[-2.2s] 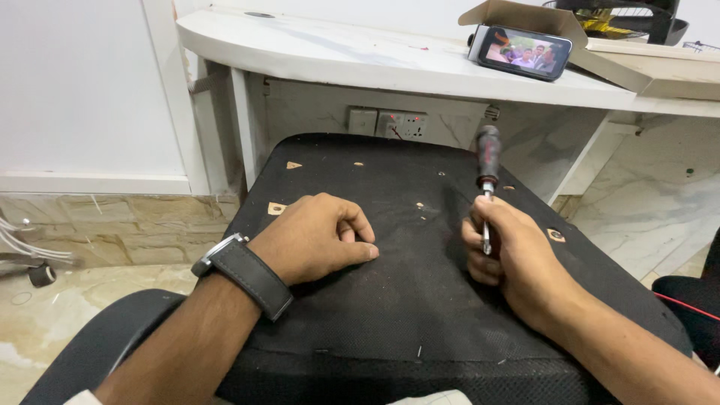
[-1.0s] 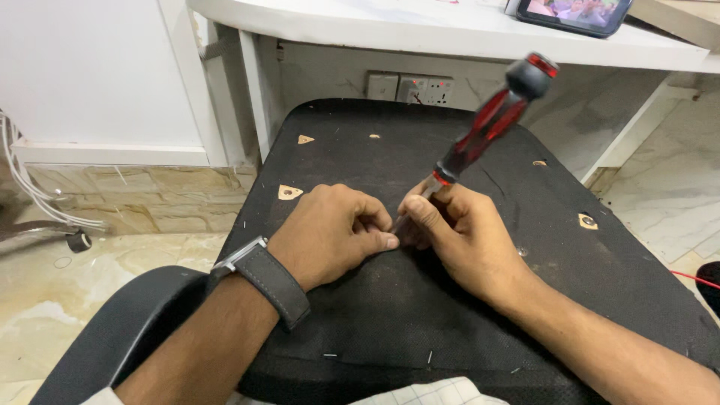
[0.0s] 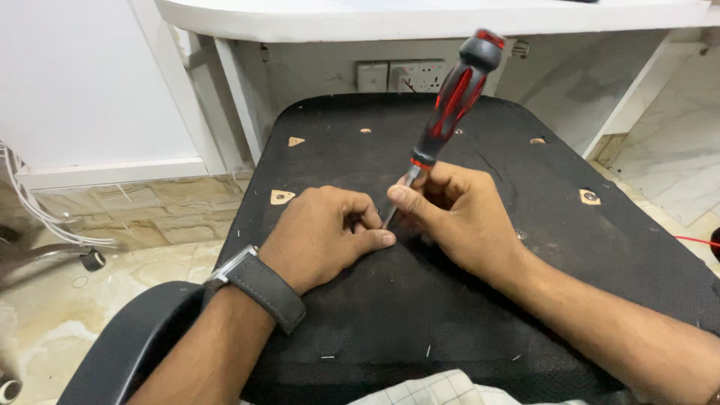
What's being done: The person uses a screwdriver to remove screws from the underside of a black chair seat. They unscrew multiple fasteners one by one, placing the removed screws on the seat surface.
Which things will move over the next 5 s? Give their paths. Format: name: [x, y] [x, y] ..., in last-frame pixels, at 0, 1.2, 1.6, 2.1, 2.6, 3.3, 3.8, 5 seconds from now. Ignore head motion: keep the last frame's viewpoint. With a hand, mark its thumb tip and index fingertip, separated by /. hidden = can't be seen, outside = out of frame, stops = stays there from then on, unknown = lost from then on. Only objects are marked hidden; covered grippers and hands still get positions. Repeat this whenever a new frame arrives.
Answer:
red and black screwdriver: [433, 141] [389, 138] [381, 136] [405, 140] [389, 142] [416, 143] [399, 137] [446, 212]
left hand: [390, 243]/[374, 240] [386, 242]/[374, 239] [387, 243]/[374, 238] [389, 243]/[369, 236] [389, 242]/[362, 241] [389, 244]/[371, 238] [388, 245]/[366, 242] [250, 65]/[299, 137]
right hand: [397, 194]/[397, 201] [376, 196]/[384, 201] [374, 193]/[378, 204] [385, 192]/[391, 204] [384, 198]/[384, 202] [391, 193]/[378, 198] [392, 189]/[380, 196] [478, 195]/[479, 202]

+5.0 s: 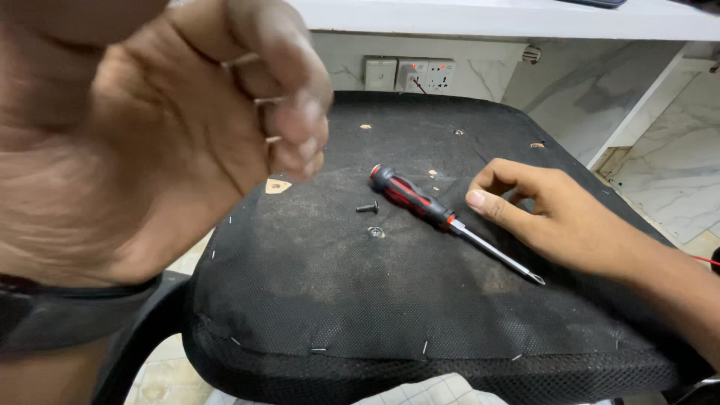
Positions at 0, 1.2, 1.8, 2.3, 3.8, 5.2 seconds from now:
red and black screwdriver: [443, 217] [512, 194] [485, 192] [481, 195] [481, 195] hidden
left hand: [250, 56]/[298, 134] [330, 142]/[361, 176] [360, 239]/[340, 185] [328, 140]/[348, 146] [310, 103]/[329, 115] [371, 212]/[353, 204]
right hand: [475, 202]/[476, 208] [494, 201]/[506, 157] [471, 206]/[489, 191] [502, 144]/[489, 142] [175, 151]/[203, 149] [519, 187]/[501, 209]

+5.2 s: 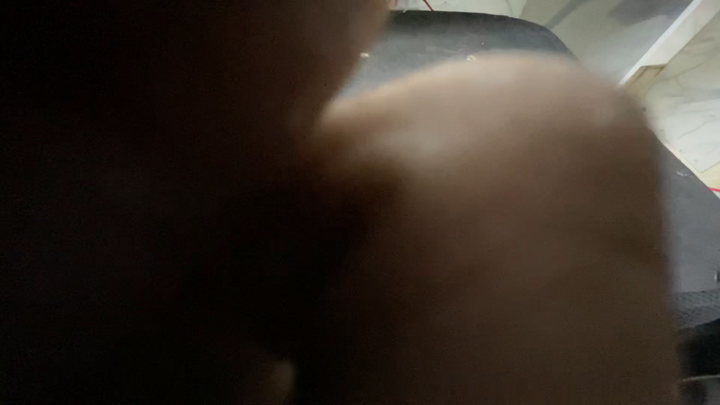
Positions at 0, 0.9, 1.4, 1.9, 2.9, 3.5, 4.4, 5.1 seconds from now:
red and black screwdriver: hidden [483, 99] [427, 47] [371, 68] [366, 70] [357, 81] [355, 78] [400, 79]
left hand: [378, 152]/[359, 145] [364, 186]/[372, 153] [366, 195]/[361, 177] [362, 195]/[351, 184] [366, 198]/[357, 179] [369, 202]/[352, 186] [370, 197]/[357, 173] [369, 195]/[356, 168]
right hand: [545, 126]/[521, 152] [492, 124]/[506, 142] [392, 104]/[388, 118] [354, 131]/[355, 142] [354, 138]/[360, 156] [355, 149]/[350, 149] [368, 131]/[355, 144] [374, 142]/[358, 146]

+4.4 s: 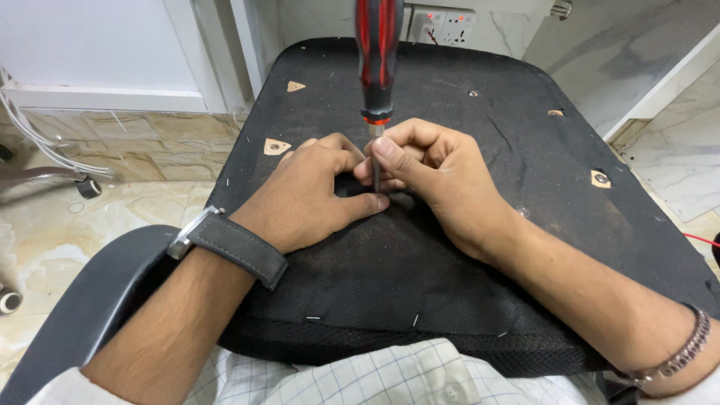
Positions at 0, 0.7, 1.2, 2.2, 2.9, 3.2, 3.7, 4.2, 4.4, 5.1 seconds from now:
red and black screwdriver: [378, 92] [424, 96] [435, 103] [433, 98] [432, 100] [451, 91] [444, 102] [444, 107] [445, 104] [435, 104]
left hand: [382, 208]/[369, 183] [381, 206]/[369, 178] [380, 206]/[362, 180] [395, 218]/[366, 197] [383, 212]/[362, 191] [387, 200]/[372, 190] [390, 220]/[375, 198] [394, 221]/[367, 198] [385, 206]/[369, 197] [383, 205]/[376, 190]
right hand: [386, 144]/[371, 155] [391, 155]/[375, 158] [394, 159]/[389, 164] [394, 162]/[385, 160] [391, 163]/[398, 160] [407, 145]/[416, 134] [402, 160]/[406, 141] [395, 165]/[402, 144] [396, 163]/[401, 141] [393, 163]/[398, 153]

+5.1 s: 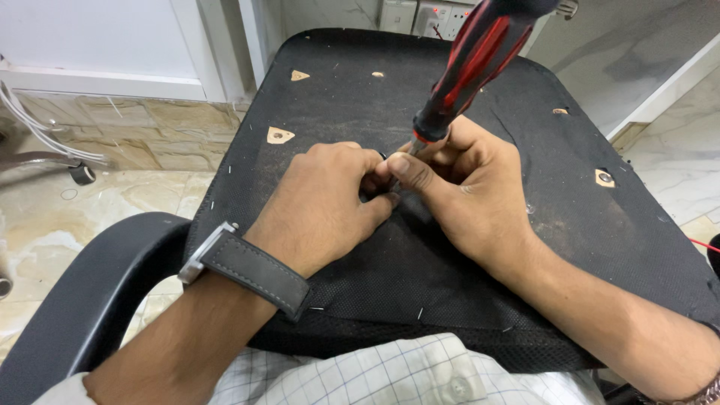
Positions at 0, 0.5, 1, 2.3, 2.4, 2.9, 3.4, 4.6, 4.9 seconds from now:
red and black screwdriver: [447, 104] [433, 103] [487, 92] [463, 97] [475, 96] [470, 86] [486, 135] [480, 105] [456, 111]
left hand: [388, 204]/[381, 188] [392, 202]/[371, 195] [394, 203]/[378, 195] [385, 203]/[376, 199] [384, 201]/[376, 196] [394, 218]/[378, 195] [390, 192]/[377, 189] [382, 201]/[377, 195] [383, 202]/[379, 192]
right hand: [401, 162]/[406, 152] [399, 164]/[407, 150] [447, 120]/[432, 153] [458, 132]/[455, 154] [463, 123]/[458, 151] [424, 139]/[432, 145] [406, 165]/[411, 170] [422, 143]/[404, 162] [404, 159]/[399, 164]

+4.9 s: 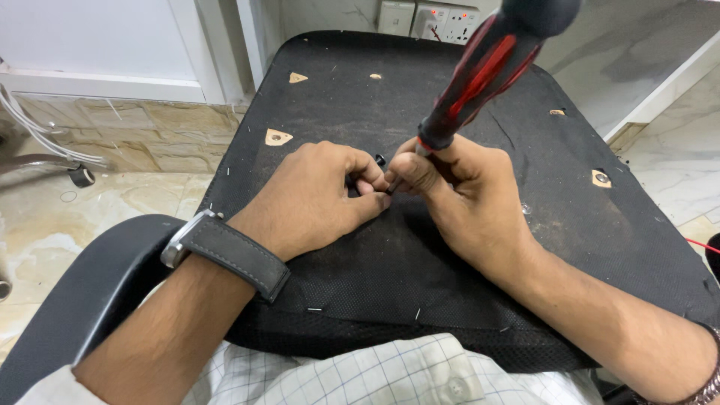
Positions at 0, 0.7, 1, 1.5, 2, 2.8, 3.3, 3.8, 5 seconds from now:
red and black screwdriver: [453, 113] [397, 131] [423, 126] [432, 123] [445, 104] [442, 108] [433, 113] [428, 111] [435, 107]
right hand: [402, 161]/[397, 166] [375, 187]/[382, 178] [381, 183]/[385, 173] [384, 180]/[392, 168] [396, 167]/[401, 155] [397, 165]/[401, 159] [391, 172]/[396, 165] stops

